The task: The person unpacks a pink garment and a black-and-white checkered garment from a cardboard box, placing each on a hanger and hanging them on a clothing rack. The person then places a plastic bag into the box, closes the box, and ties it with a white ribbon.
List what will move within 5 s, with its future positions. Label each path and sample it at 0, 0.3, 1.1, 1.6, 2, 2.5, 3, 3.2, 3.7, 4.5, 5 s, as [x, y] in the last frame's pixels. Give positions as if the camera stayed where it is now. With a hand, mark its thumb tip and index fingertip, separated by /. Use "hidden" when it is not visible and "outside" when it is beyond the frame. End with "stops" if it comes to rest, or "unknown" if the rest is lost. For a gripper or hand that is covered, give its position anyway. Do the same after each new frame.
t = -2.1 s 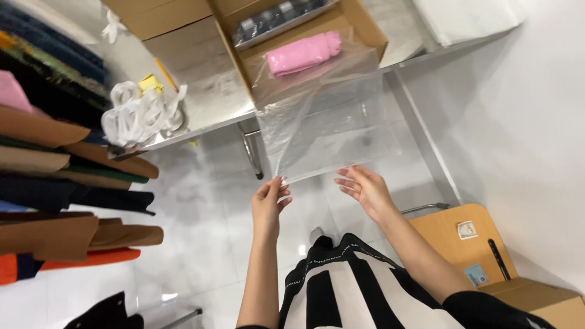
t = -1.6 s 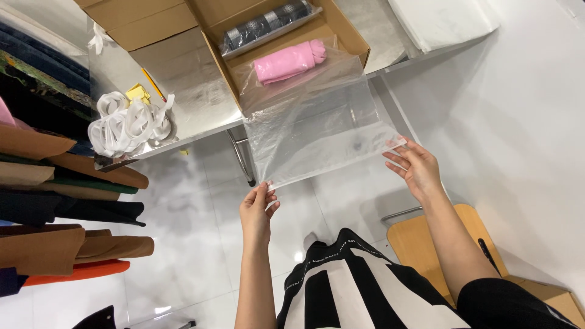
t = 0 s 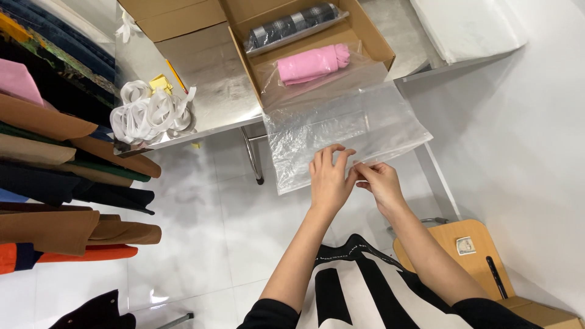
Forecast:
pink lace-trimmed top: [313, 64] [313, 64] [313, 64] [313, 64] [305, 60] [308, 45] outside outside outside outside [469, 24]
clear plastic zip bag: [340, 123] [343, 118] [365, 103] [369, 99] [361, 123] [364, 123] [364, 92] [355, 85] [346, 85] [306, 70] [314, 69]
left hand: [349, 171]/[351, 155] [297, 176]/[297, 163] [315, 62]/[316, 50] [309, 78]/[311, 64] [270, 27]/[273, 23] [287, 50]/[288, 50] outside outside outside [209, 29]/[210, 31] [277, 78]/[262, 55]
right hand: [353, 164]/[355, 167] [361, 164]/[365, 166] [374, 141]/[370, 159] [320, 85]/[320, 77] [313, 67]/[310, 55] [311, 68]/[309, 62] [317, 47]/[295, 21] [321, 30]/outside [335, 20]/[328, 9] outside [458, 47]/[479, 34]

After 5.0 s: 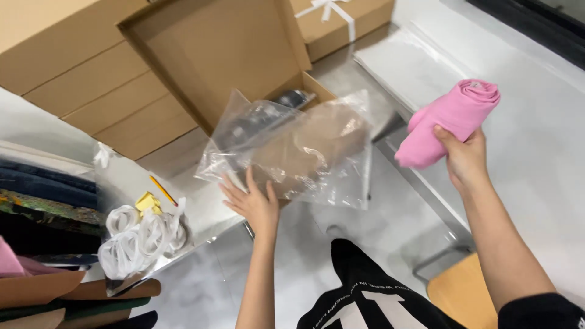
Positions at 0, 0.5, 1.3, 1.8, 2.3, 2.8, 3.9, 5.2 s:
pink lace-trimmed top: [448, 123] [515, 300] outside outside outside outside outside hidden
left hand: [269, 184]/[249, 168] [419, 259]/[425, 248] outside outside outside outside outside outside
right hand: [436, 127]/[450, 110] [475, 210]/[454, 206] [481, 324]/[462, 308] [487, 328]/[475, 308] outside outside/[431, 322] outside outside

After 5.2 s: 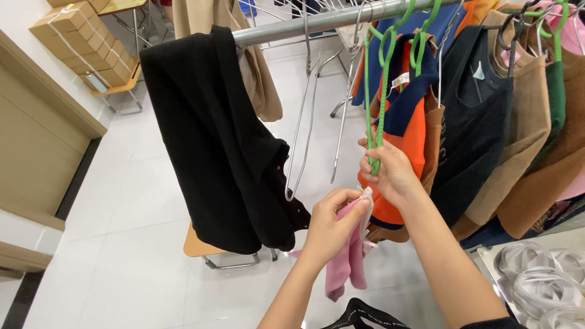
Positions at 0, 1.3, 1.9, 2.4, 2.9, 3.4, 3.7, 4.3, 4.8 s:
pink lace-trimmed top: [348, 251] outside outside outside outside hidden outside hidden hidden
green plastic hanger: [378, 99] outside hidden hidden hidden hidden hidden hidden hidden
left hand: [368, 202]/[368, 201] outside outside unknown
right hand: [366, 153]/[364, 141] outside outside unknown

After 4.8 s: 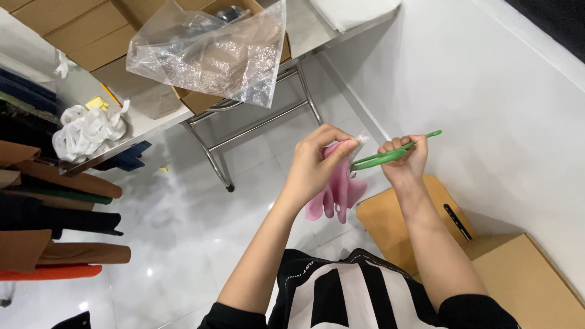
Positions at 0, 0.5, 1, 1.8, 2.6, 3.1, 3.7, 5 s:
pink lace-trimmed top: [336, 190] [303, 200] [306, 181] [297, 197] [292, 192] [284, 196] [285, 198] [301, 192]
green plastic hanger: [384, 156] [360, 145] [356, 142] [343, 142] [334, 139] [324, 132] stops
left hand: [356, 142]/[355, 145] [290, 157]/[289, 158] [272, 155]/[272, 155] [252, 164]/[253, 162] [235, 170]/[238, 169] [224, 180]/[229, 183] [223, 177]/[228, 179] [248, 166]/[250, 160]
right hand: [409, 134]/[406, 142] [400, 121]/[397, 130] [402, 107]/[397, 116] [387, 105]/[382, 115] [374, 95]/[364, 112] [364, 90]/[357, 107] [363, 94]/[362, 113] [338, 97]/[336, 115]

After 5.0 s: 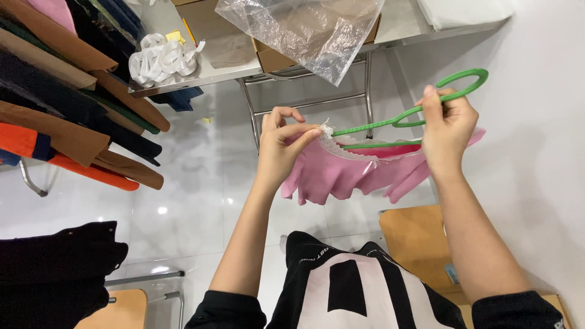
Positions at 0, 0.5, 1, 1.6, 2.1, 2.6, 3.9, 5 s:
pink lace-trimmed top: [361, 172] [377, 168] [351, 178] [348, 168] [325, 172] [295, 171] [69, 100] [86, 145]
green plastic hanger: [402, 125] [382, 125] [356, 126] [322, 113] [315, 111] [207, 114] outside outside
left hand: [317, 130]/[320, 125] [312, 137]/[314, 134] [316, 137]/[307, 133] [281, 131]/[276, 131] [277, 131]/[271, 128] [174, 134]/[168, 137] outside [150, 97]/[151, 90]
right hand: [431, 88]/[419, 106] [376, 96]/[375, 106] [380, 114]/[378, 103] [450, 116]/[441, 119] [387, 119]/[383, 105] [304, 119]/[288, 124] outside [136, 96]/[128, 89]

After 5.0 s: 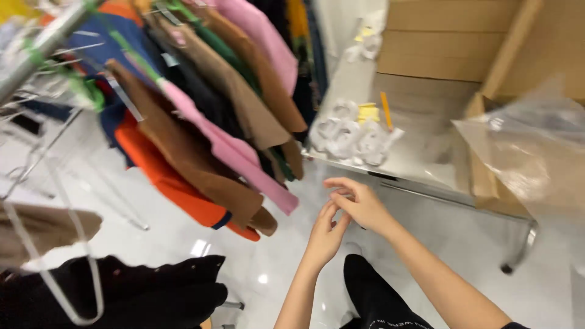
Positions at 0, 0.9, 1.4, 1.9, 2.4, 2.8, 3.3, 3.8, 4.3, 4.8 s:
clear plastic zip bag: [535, 146] [535, 146] [568, 177] [562, 187] [580, 184] [505, 182] [530, 187] [521, 185] [527, 185] [526, 182]
left hand: [353, 212]/[352, 197] [561, 252]/[515, 240] outside [479, 169]/[465, 165] [458, 136]/[458, 146] [401, 170]/[399, 170] [409, 185]/[405, 186] [408, 191]/[403, 192] [457, 122]/[443, 115] [438, 104]/[439, 107]
right hand: [333, 197]/[326, 182] outside outside outside outside outside [482, 107]/[481, 106] [482, 101]/[479, 103] [473, 103]/[469, 104] [581, 158]/[573, 159]

